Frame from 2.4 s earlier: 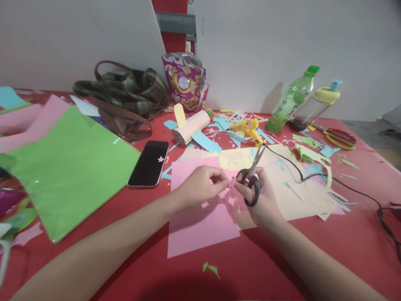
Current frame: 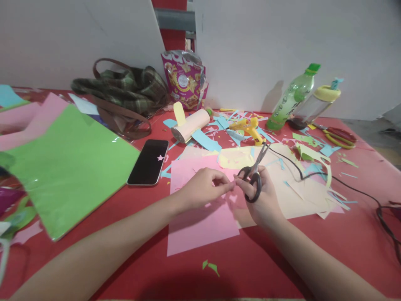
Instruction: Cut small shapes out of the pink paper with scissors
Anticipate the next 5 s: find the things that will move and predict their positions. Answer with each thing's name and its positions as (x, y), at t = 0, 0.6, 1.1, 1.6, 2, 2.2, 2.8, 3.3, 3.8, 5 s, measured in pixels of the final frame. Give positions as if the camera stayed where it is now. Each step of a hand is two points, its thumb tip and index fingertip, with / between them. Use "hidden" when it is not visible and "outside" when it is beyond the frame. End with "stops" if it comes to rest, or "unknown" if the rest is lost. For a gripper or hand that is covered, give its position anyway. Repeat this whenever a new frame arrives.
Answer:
black-handled scissors: (254, 171) (249, 171) (232, 185) (231, 189) (230, 189) (230, 189) (230, 188) (230, 187) (231, 186) (246, 173)
tiny pink paper cutout: (235, 181) (231, 180) (216, 159) (219, 170) (220, 173) (220, 175) (223, 173) (225, 171) (226, 170) (229, 176)
left hand: (237, 183)/(230, 195) (233, 179)/(226, 189) (219, 161)/(215, 170) (219, 174)/(217, 182) (221, 177)/(218, 184) (220, 178)/(220, 185) (225, 175)/(223, 183) (226, 173)/(224, 181) (226, 171)/(224, 179) (230, 177)/(224, 188)
right hand: (239, 181)/(253, 175) (239, 180)/(249, 179) (234, 194)/(237, 191) (237, 202)/(237, 194) (234, 203)/(235, 194) (236, 204)/(235, 196) (238, 198)/(235, 197) (236, 196)/(234, 197) (232, 195)/(235, 196) (235, 181)/(246, 180)

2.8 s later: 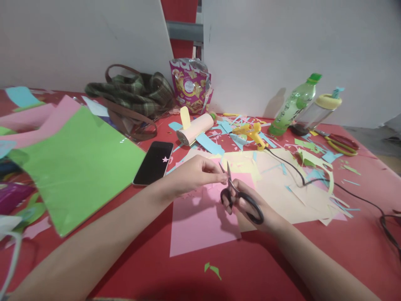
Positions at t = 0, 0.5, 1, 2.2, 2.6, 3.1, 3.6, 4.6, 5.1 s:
black-handled scissors: (234, 191) (234, 189) (234, 188) (249, 177) (250, 177) (246, 179) (242, 181) (229, 198) (237, 188)
tiny pink paper cutout: (227, 176) (229, 174) (229, 173) (232, 179) (233, 190) hidden hidden hidden hidden
left hand: (229, 178)/(227, 186) (230, 176)/(227, 183) (229, 174)/(228, 182) (233, 180)/(227, 191) (233, 190)/(228, 199) (220, 188)/(215, 196) (193, 191)/(184, 199) (220, 210)/(213, 212) (212, 197)/(210, 199)
right hand: (241, 200)/(238, 200) (239, 199)/(237, 199) (235, 197)/(238, 199) (238, 184)/(248, 183) (237, 189)/(250, 182) (234, 190)/(246, 185) (231, 192)/(242, 187) (218, 214)/(231, 197) (226, 201)/(238, 190)

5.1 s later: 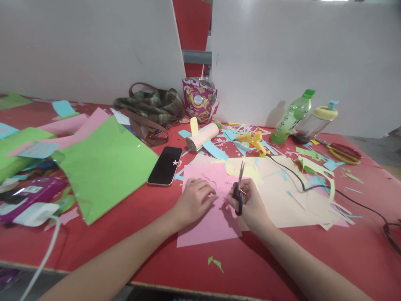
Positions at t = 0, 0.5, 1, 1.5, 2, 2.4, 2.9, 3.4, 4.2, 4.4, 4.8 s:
black-handled scissors: (239, 188) (243, 186) (240, 187) (241, 187) (240, 186) (238, 188) (240, 186) (242, 185) (251, 178) (251, 178) (248, 180)
small pink paper sheet: (212, 171) (212, 171) (212, 171) (212, 171) (212, 171) (221, 174) (225, 173) (227, 173) (235, 175) (234, 176) (228, 181)
left hand: (216, 196)/(214, 199) (213, 178)/(207, 172) (212, 177)/(208, 175) (219, 185)/(218, 174) (211, 182)/(226, 174) (215, 185)/(232, 174) (213, 180)/(228, 172) (212, 175)/(215, 173) (229, 185)/(226, 191) (229, 185)/(231, 186) (232, 191)/(239, 187)
right hand: (229, 200)/(240, 191) (231, 195)/(244, 189) (230, 196)/(242, 190) (229, 197)/(241, 190) (230, 198)/(241, 190) (231, 199)/(240, 190) (232, 198)/(242, 189) (233, 195)/(244, 188) (241, 185)/(252, 181) (241, 186)/(251, 180) (239, 189)/(250, 182)

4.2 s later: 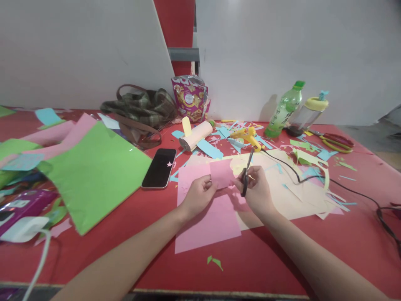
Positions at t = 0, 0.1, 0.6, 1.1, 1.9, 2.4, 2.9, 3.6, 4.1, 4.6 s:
black-handled scissors: (246, 174) (246, 174) (243, 176) (240, 180) (244, 176) (239, 178) stops
small pink paper sheet: (222, 174) (222, 174) (216, 180) (216, 183) (214, 181) (215, 181) (219, 178) stops
left hand: (223, 183)/(222, 189) (224, 183)/(226, 184) (227, 189)/(234, 185) (230, 192)/(234, 194) (229, 189)/(232, 192) (227, 191)/(228, 195) (224, 186)/(223, 185) (226, 189)/(229, 199) (227, 194)/(228, 202) (226, 190)/(233, 207)
right hand: (236, 182)/(247, 177) (236, 183)/(246, 176) (235, 186)/(245, 178) (236, 189)/(243, 181) (234, 185)/(245, 177) (231, 190)/(241, 179) (233, 188)/(243, 179) (232, 188)/(242, 181) (230, 192)/(241, 182) (231, 191)/(244, 182)

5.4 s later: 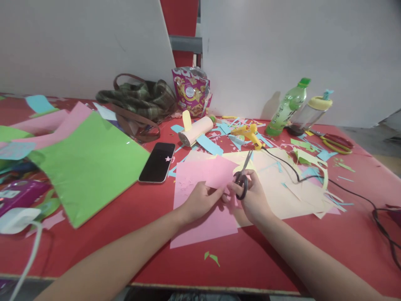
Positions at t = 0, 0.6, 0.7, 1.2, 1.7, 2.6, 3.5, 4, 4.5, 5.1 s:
black-handled scissors: (242, 176) (234, 179) (229, 184) (224, 190) (224, 190) (222, 194) (221, 199) (222, 201) (221, 202) (221, 205)
small pink paper sheet: (220, 172) (203, 159) (200, 156) (206, 161) (207, 162) (209, 161) (208, 168) (209, 172) (210, 177) (211, 184)
left hand: (227, 188)/(230, 204) (211, 173)/(214, 184) (209, 171)/(211, 181) (207, 178)/(206, 189) (209, 178)/(207, 191) (205, 178)/(204, 185) (198, 185)/(198, 188) (198, 188)/(201, 191) (198, 193)/(201, 197) (194, 197)/(190, 202)
right hand: (231, 184)/(243, 178) (232, 181)/(233, 185) (227, 187)/(230, 192) (224, 195)/(226, 198) (224, 194)/(227, 198) (220, 203)/(229, 200) (223, 207)/(228, 205) (224, 208)/(228, 205) (223, 210)/(227, 207) (223, 213)/(228, 210)

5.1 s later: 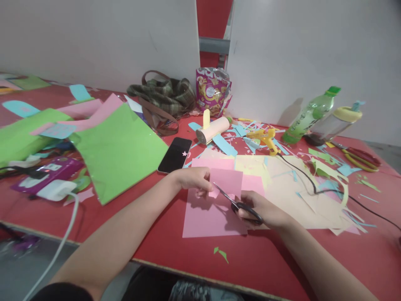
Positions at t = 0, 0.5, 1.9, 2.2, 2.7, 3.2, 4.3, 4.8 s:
black-handled scissors: (236, 204) (234, 207) (254, 177) (254, 178) (252, 182) (253, 181) (250, 183) (246, 184)
small pink paper sheet: (226, 182) (223, 188) (219, 164) stops
small pink paper snippet: hidden hidden (221, 180) (230, 184) (236, 188) (236, 189) (237, 191) (231, 177)
left hand: (209, 193)/(205, 197) (207, 196)/(196, 197) (218, 186)/(210, 187) (228, 181)/(223, 187) (235, 188)/(233, 200) (229, 189)/(232, 198) (235, 189)/(232, 201) (231, 175)/(224, 186)
right hand: (238, 212)/(241, 210) (236, 218)/(247, 210) (256, 180)/(258, 189) (242, 186)/(253, 184) (240, 190)/(253, 186) (241, 190)/(255, 186) (240, 192)/(253, 186) (244, 188)/(248, 189)

